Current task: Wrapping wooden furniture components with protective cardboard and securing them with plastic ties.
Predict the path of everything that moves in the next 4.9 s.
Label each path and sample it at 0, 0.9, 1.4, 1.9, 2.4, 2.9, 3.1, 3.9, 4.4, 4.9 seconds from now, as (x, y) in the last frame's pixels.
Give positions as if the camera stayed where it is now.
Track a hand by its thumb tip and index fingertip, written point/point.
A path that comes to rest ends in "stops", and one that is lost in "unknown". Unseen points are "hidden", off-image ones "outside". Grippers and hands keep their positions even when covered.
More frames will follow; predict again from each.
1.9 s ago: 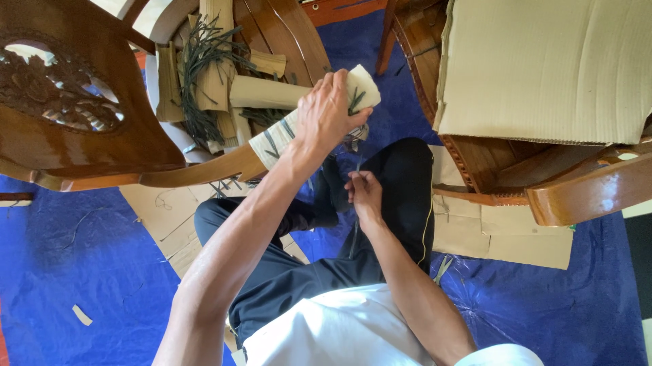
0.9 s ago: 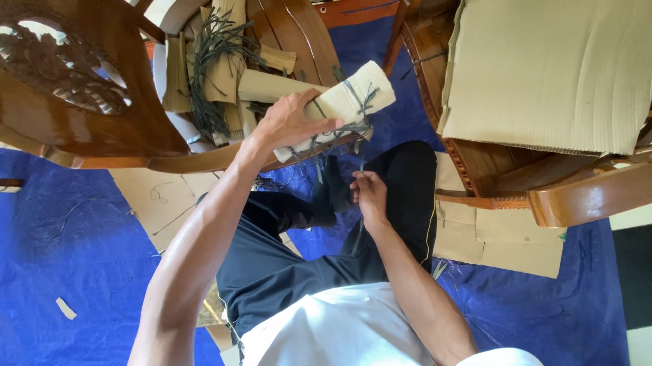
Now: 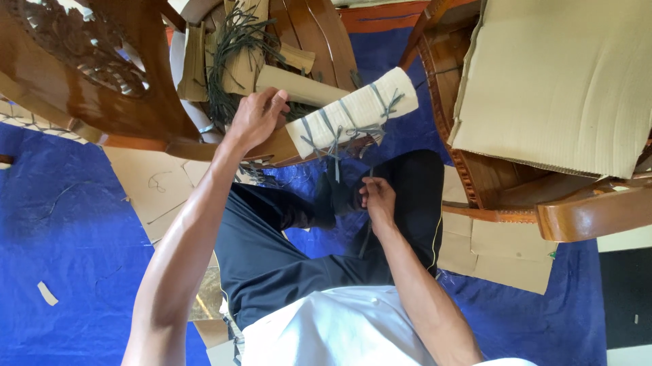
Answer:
dark green plastic tie: (370, 181) (370, 181) (370, 181) (371, 182) (371, 182) (368, 183) (365, 185) (363, 203) stops
bundle of dark green plastic ties: (224, 53) (224, 53) (224, 53) (224, 53) (224, 53) (228, 42) (229, 35) (297, 41) stops
left hand: (283, 91)/(285, 101) (281, 90)/(283, 94) (279, 92)/(281, 97) (281, 93)/(282, 97) (256, 74)/(259, 74) (230, 67)/(228, 67) (230, 60)/(227, 58) (250, 52)/(234, 34) (249, 86)/(218, 64) (248, 80)/(217, 60)

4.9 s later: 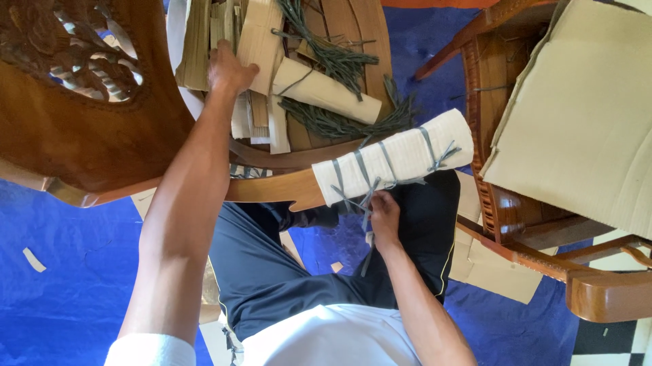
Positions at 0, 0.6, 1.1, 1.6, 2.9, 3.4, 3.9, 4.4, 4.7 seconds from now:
dark green plastic tie: (373, 219) (390, 188) (375, 169) (385, 114) (345, 200) (354, 201) (437, 195) (428, 194) (430, 194)
left hand: (257, 70)/(222, 42) (371, 118)/(370, 122) (375, 133)/(379, 125) (392, 88)/(393, 86) (302, 95)/(303, 96) (284, 89)/(288, 80) (199, 55)/(188, 45) (230, 71)/(222, 61) (234, 54)/(232, 35)
right hand: (373, 196)/(369, 196) (386, 179)/(379, 176) (375, 170)/(369, 177) (388, 179)/(376, 175) (341, 202)/(335, 199) (351, 210)/(346, 204) (442, 224)/(437, 218) (431, 212)/(426, 208) (432, 211)/(427, 205)

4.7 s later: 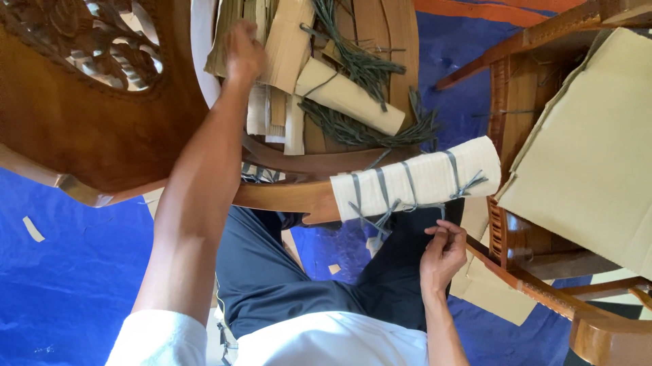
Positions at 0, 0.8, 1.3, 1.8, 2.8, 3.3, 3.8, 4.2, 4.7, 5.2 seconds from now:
dark green plastic tie: (443, 211) (441, 213) (440, 211) (439, 209) (446, 206) (454, 200) (453, 203) (452, 208) (466, 223) (357, 156)
creased cardboard strip: (241, 30) (241, 30) (246, 27) (263, 19) (302, 27) (330, 74) stops
long folded corrugated cardboard piece: (220, 39) (220, 39) (220, 39) (220, 39) (220, 39) (220, 39) (241, 8) (237, 5) (283, 87) hidden
left hand: (254, 43)/(254, 23) (275, 94)/(258, 93) (247, 59)/(232, 55) (227, 46)/(226, 30) (256, 65)/(260, 41) (268, 71)/(243, 50) (245, 46)/(229, 34) (243, 43)/(236, 39) (274, 51)/(262, 23) (302, 202)/(304, 167)
right hand: (443, 228)/(439, 222) (442, 230)/(437, 225) (442, 230)/(437, 224) (440, 229)/(436, 223) (444, 231)/(438, 224) (453, 220)/(447, 214) (452, 220)/(446, 214) (451, 224)/(445, 217) (470, 234)/(467, 226) (317, 231)/(354, 163)

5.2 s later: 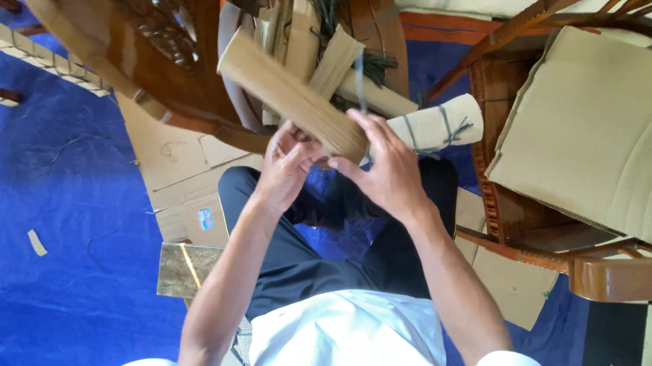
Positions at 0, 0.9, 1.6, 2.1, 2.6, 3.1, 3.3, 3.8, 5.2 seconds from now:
dark green plastic tie: (362, 97) (316, 114) (309, 121) (301, 146) (294, 165) (297, 157) stops
long folded corrugated cardboard piece: (293, 98) (275, 148) (284, 150) (287, 147) (285, 142) (288, 136) (289, 137) (288, 136) (279, 146)
left hand: (315, 146)/(317, 119) (276, 175)/(270, 169) (308, 171)/(296, 137) (310, 167)/(297, 134) (306, 121)/(294, 120) (306, 121)/(310, 119) (308, 120)/(309, 116) (310, 123)/(313, 118) (295, 167)/(294, 159)
right hand: (330, 161)/(359, 107) (314, 174)/(324, 124) (318, 172)/(321, 131) (338, 213)/(337, 208) (301, 147)/(302, 149) (303, 143)/(308, 146) (300, 144)/(307, 145) (304, 143)/(309, 146) (300, 159)/(301, 160)

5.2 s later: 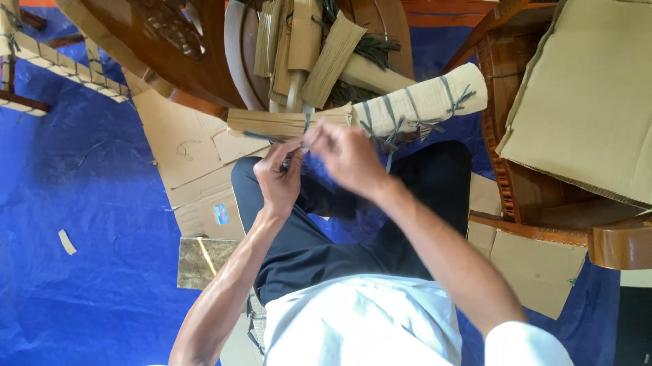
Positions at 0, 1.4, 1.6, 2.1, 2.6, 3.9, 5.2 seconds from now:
left hand: (303, 151)/(302, 142) (299, 151)/(299, 142) (299, 150)/(297, 145) (294, 143)/(293, 161) (303, 164)/(301, 161) (289, 169)/(289, 172) (305, 146)/(297, 141)
right hand: (307, 141)/(309, 143) (300, 141)/(309, 138) (307, 148)/(308, 146) (307, 146)/(305, 139) (313, 123)/(317, 121) (301, 143)/(300, 136) (308, 143)/(305, 136)

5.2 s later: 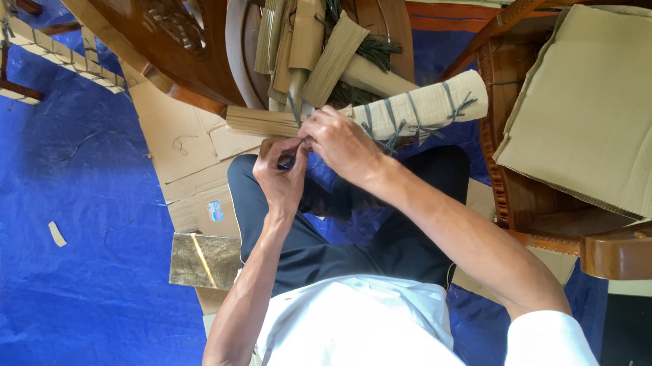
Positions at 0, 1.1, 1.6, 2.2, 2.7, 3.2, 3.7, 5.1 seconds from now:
bundle of dark green plastic ties: (370, 47) (370, 47) (370, 47) (370, 47) (370, 47) outside outside (310, 49)
left hand: (305, 144)/(297, 139) (311, 151)/(304, 155) (309, 161)/(304, 162) (271, 79)/(268, 77) (279, 78)/(276, 76) (277, 84)/(275, 83) (285, 34)/(267, 15) (279, 27)/(282, 21)
right hand: (308, 142)/(305, 135) (307, 146)/(315, 143) (316, 127)/(320, 124) (347, 60)/(347, 55) (320, 16)/(325, 5) (326, 22)/(336, 12) outside (304, 16)/(312, 36)

